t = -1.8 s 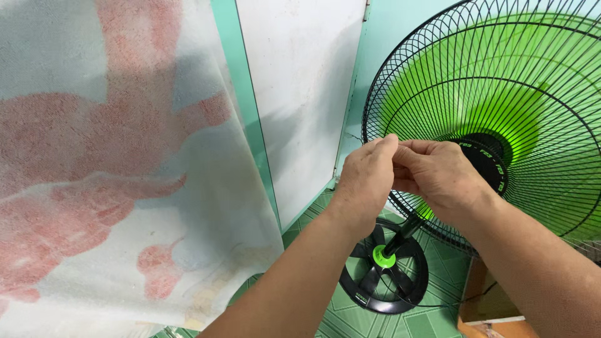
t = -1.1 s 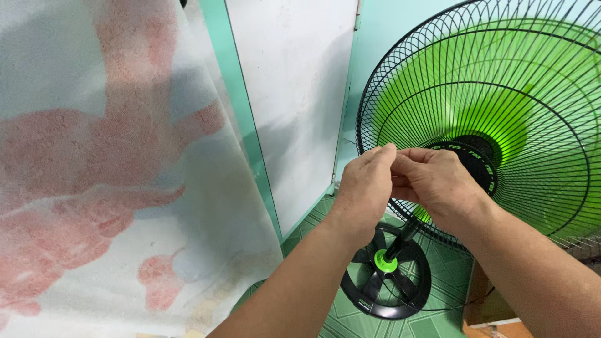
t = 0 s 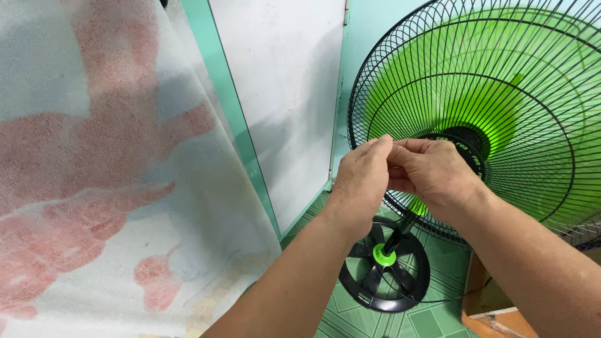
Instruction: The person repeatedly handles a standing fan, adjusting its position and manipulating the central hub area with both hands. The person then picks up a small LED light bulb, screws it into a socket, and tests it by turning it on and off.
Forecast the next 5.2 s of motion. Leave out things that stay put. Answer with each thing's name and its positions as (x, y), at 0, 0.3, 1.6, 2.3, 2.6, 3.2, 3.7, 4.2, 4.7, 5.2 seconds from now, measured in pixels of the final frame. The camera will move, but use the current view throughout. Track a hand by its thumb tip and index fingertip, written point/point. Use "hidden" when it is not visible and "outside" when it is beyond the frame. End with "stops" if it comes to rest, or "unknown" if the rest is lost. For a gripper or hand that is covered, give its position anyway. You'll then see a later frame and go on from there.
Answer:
left hand: (384, 138)/(403, 145) (385, 141)/(400, 150) (381, 144)/(398, 152) (346, 153)/(359, 152) (340, 169)/(354, 161) (353, 223)/(373, 218) (446, 278)/(465, 282) outside/(590, 263) outside outside/(555, 141)
right hand: (389, 142)/(379, 153) (391, 143)/(380, 155) (385, 148)/(374, 158) (348, 156)/(340, 167) (343, 175)/(337, 185) (353, 216)/(346, 225) (436, 266)/(422, 273) (582, 267)/(562, 263) outside (550, 149)/(529, 154)

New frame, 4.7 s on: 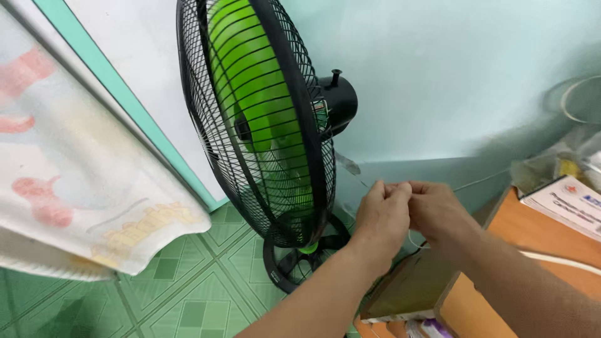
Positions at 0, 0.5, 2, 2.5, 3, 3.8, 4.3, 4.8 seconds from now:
left hand: (405, 187)/(403, 201) (377, 138)/(350, 146) (363, 130)/(329, 145) (389, 236)/(382, 236) (181, 225)/(186, 225) (106, 146)/(126, 158) (150, 110)/(168, 122) (179, 107)/(200, 121)
right hand: (392, 193)/(383, 196) (355, 154)/(349, 157) (315, 166)/(319, 166) (338, 208)/(343, 207) (260, 281)/(260, 276) (113, 150)/(118, 168) (158, 120)/(160, 137) (186, 113)/(186, 128)

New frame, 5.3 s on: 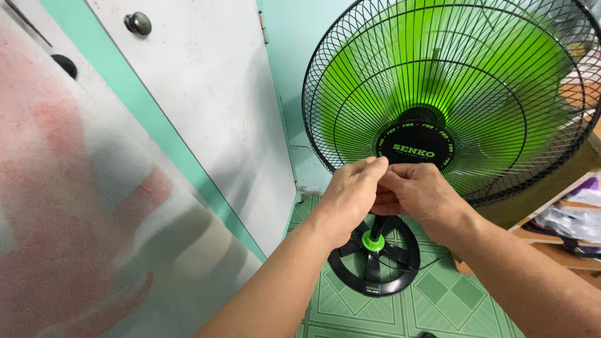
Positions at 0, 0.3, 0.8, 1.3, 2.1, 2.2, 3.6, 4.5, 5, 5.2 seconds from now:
left hand: (381, 160)/(393, 170) (385, 149)/(397, 159) (395, 135)/(405, 147) (396, 137)/(404, 148) (394, 135)/(403, 145) (394, 135)/(403, 145) (397, 134)/(406, 146) stops
right hand: (379, 164)/(366, 181) (380, 152)/(369, 171) (389, 144)/(377, 162) (390, 145)/(377, 162) (388, 143)/(376, 160) (388, 142)/(376, 160) (391, 141)/(379, 157) stops

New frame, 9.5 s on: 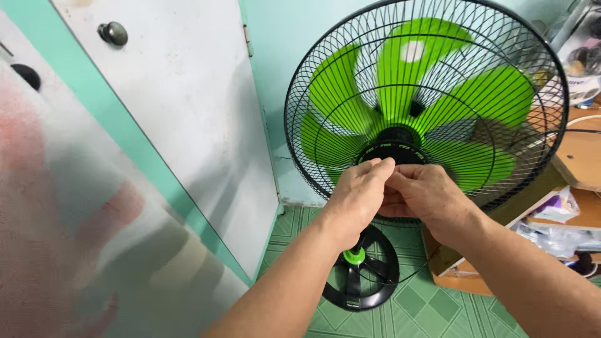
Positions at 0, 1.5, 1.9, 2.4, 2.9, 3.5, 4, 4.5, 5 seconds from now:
left hand: (390, 159)/(396, 166) (443, 164)/(438, 165) (437, 172)/(436, 176) (442, 199)/(446, 195) (459, 246)/(462, 237) (563, 216)/(551, 218) (583, 129)/(520, 135) (520, 92)/(466, 117) (479, 89)/(439, 118)
right hand: (385, 165)/(373, 184) (428, 164)/(414, 182) (423, 172)/(412, 191) (426, 196)/(420, 215) (444, 240)/(435, 258) (529, 215)/(516, 229) (538, 144)/(525, 154) (472, 115)/(469, 128) (438, 136)/(422, 137)

